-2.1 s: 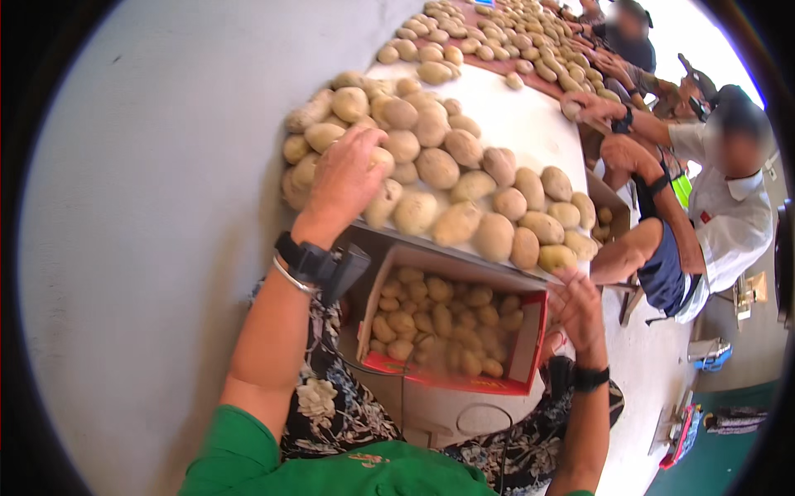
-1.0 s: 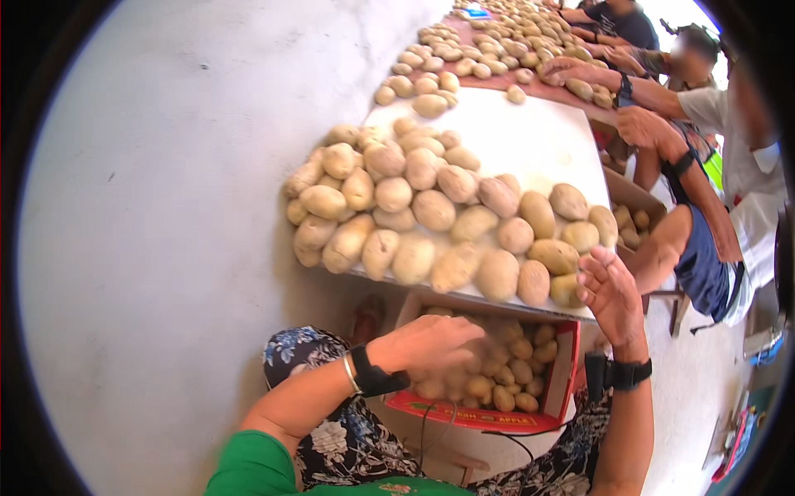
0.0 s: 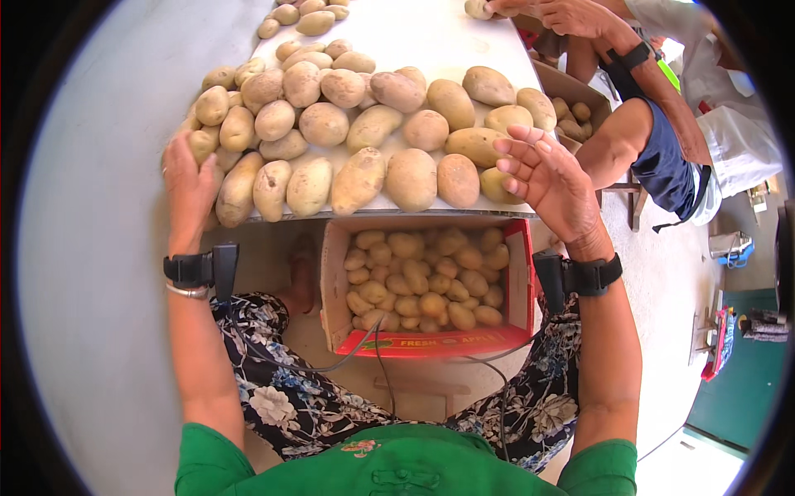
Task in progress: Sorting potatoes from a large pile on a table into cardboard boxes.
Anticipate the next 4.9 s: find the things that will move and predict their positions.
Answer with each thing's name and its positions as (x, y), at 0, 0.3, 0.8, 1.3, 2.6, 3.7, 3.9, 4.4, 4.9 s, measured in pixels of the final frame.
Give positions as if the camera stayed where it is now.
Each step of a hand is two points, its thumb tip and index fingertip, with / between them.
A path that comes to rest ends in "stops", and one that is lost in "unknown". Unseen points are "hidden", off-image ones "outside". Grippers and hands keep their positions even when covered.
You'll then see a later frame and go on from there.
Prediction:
yellow oval potato: (199, 145) (283, 187) hidden hidden hidden hidden hidden hidden hidden
tan oval potato: (343, 87) (343, 87) (343, 87) (338, 84) (357, 185) hidden hidden hidden hidden
brownish oblong potato: (396, 91) (396, 91) (396, 91) (396, 91) (396, 91) (396, 91) (390, 79) (411, 258) hidden
left hand: (211, 154)/(199, 124) (285, 185)/(285, 151) (373, 201)/(381, 185) (325, 116)/(330, 62) (353, 160)/(381, 139) (276, 162)/(280, 150) (268, 160)/(272, 147) (275, 154)/(278, 144) (346, 165)/(348, 151)

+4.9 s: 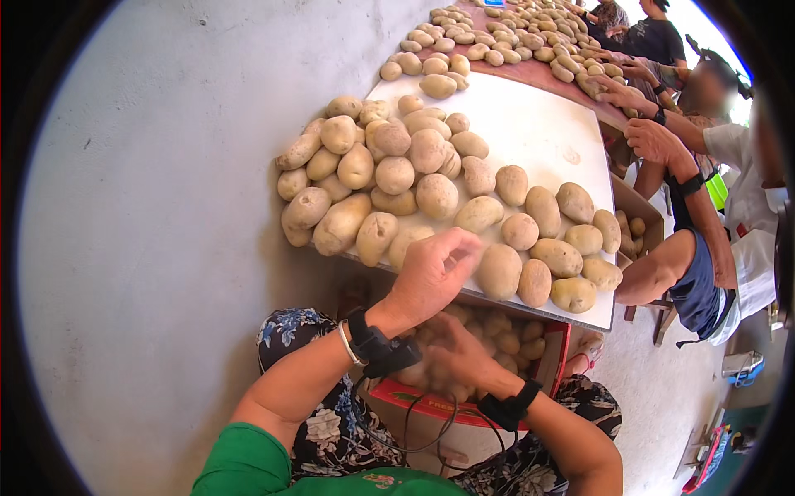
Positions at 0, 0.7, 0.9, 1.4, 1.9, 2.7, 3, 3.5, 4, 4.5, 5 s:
tan round potato: (391, 138) (389, 134) (388, 133) (448, 340) hidden hidden hidden hidden hidden hidden hidden
tan oval potato: (426, 150) (426, 150) (426, 150) (426, 150) (426, 150) (491, 336) (531, 384) hidden hidden hidden hidden
pale round potato: (394, 175) (394, 175) (394, 175) (394, 175) (394, 175) (394, 175) (394, 175) (407, 201) (422, 234) (430, 339) hidden
left hand: (468, 256)/(473, 244) (404, 149)/(406, 125) (395, 143)/(395, 119) (438, 349)/(462, 329) (453, 224)/(456, 198) (489, 352)/(509, 318) (530, 380)/(545, 346) (393, 191)/(412, 165) (423, 250)/(435, 219) (423, 347)/(437, 325) (370, 192)/(369, 155)
right hand: (432, 347)/(436, 319) (460, 361)/(453, 346) (479, 348)/(472, 335) (611, 279)/(591, 264) (613, 283)/(595, 267) (658, 279)/(637, 258) (654, 278)/(634, 260) (644, 272)/(621, 255) (644, 273)/(622, 254) (635, 277)/(616, 261) (631, 276)/(615, 260)

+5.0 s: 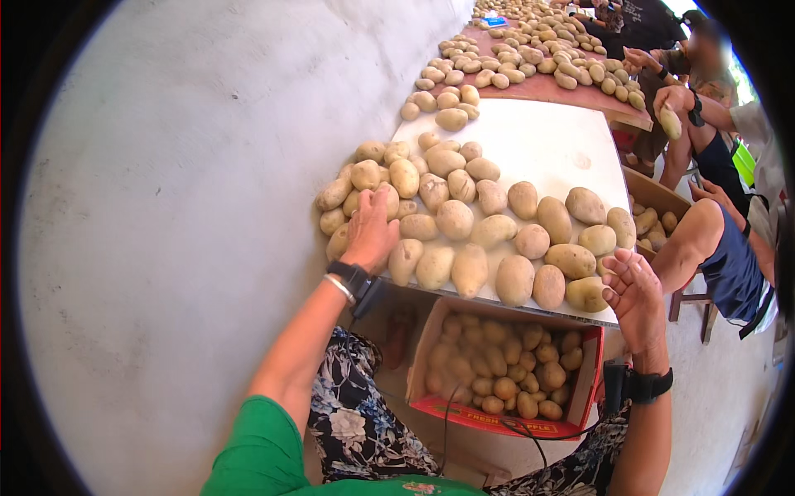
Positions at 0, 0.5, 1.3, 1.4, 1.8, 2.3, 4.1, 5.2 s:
yellowish oval potato: (385, 200) (392, 218) hidden hidden hidden hidden hidden hidden
left hand: (395, 221)/(390, 189) (391, 230)/(390, 209) (360, 317)/(360, 298) (331, 305)/(329, 290) (323, 301)/(323, 293) (332, 272)/(334, 264) (329, 243)/(328, 234) (321, 239)/(322, 230)
right hand: (636, 263)/(619, 250) (652, 262)/(634, 251) (598, 400)/(588, 384) (597, 397)/(586, 382) (556, 397)/(549, 381) (536, 404)/(529, 412) (384, 203)/(407, 183) (225, 419)/(202, 400)

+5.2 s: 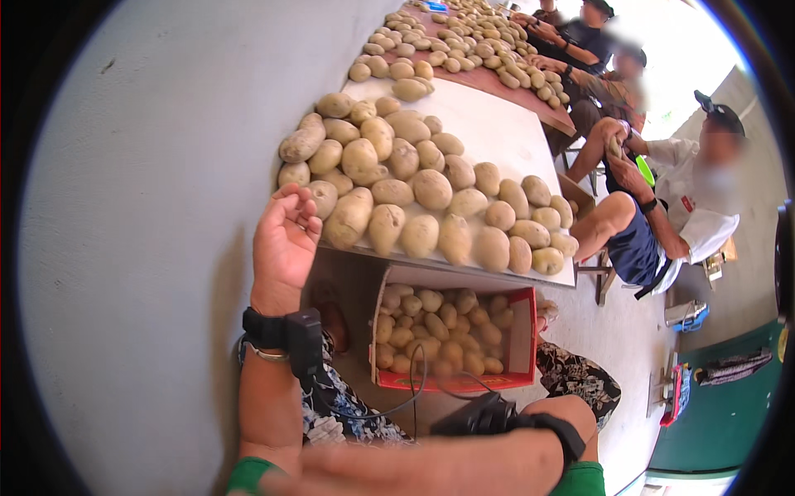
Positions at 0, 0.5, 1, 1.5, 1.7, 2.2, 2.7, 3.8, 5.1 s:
left hand: (292, 198)/(291, 186) (303, 200)/(301, 190) (322, 202)/(324, 194) (445, 283)/(460, 300) (444, 286)/(453, 305) (443, 287)/(448, 310) (453, 303)/(454, 306) (380, 243)/(390, 243) (300, 215)/(307, 215)
right hand: outside outside (434, 463)/(414, 444) (436, 334)/(438, 279) (423, 345)/(433, 279) (417, 357)/(429, 282) (417, 362)/(423, 291) (430, 355)/(432, 338) (384, 207)/(409, 184)

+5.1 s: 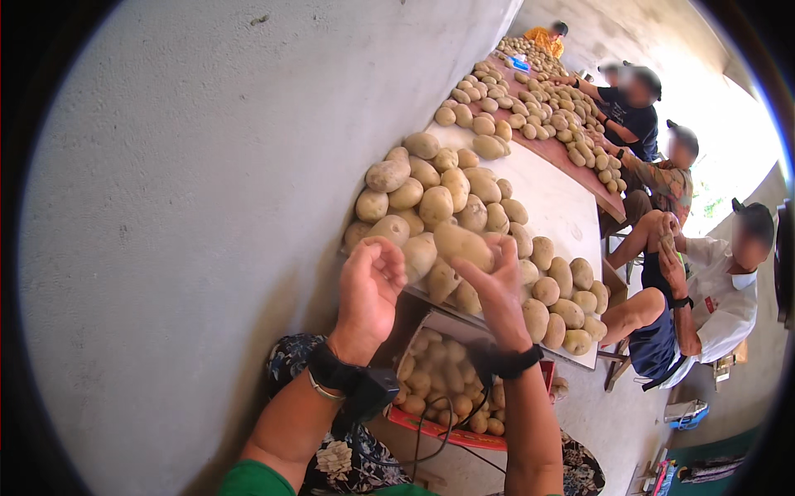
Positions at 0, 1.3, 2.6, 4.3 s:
large yellow oblong potato: (463, 247) (441, 232) stops
left hand: (376, 245)/(384, 247) (401, 251)/(407, 253) (395, 249)/(403, 250) (309, 246)/(314, 248)
right hand: (455, 260)/(480, 244) (447, 385)/(452, 372) (478, 221)/(490, 217) (579, 459)/(572, 452)

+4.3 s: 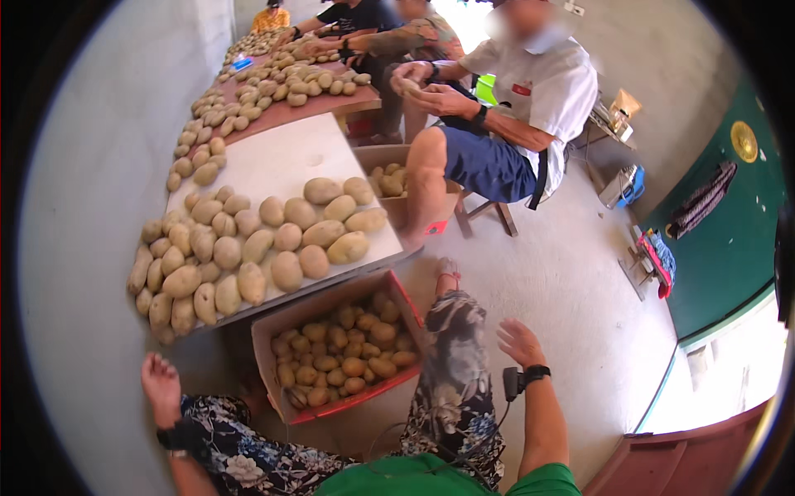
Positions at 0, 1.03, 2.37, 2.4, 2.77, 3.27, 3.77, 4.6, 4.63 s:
left hand: (148, 355)/(150, 354) (162, 396)/(153, 393) (149, 391)/(148, 392) (148, 392)/(148, 393) (158, 393)/(153, 392) (162, 396)/(157, 396) (234, 346)/(232, 345) (365, 362)/(364, 360) (366, 362)/(366, 360)
right hand: (513, 321)/(505, 319) (444, 301)/(441, 307) (453, 302)/(443, 304) (450, 301)/(440, 304) (453, 311)/(445, 311) (522, 269)/(524, 265) (500, 359)/(498, 353) (495, 368)/(490, 364) (497, 369)/(492, 365)

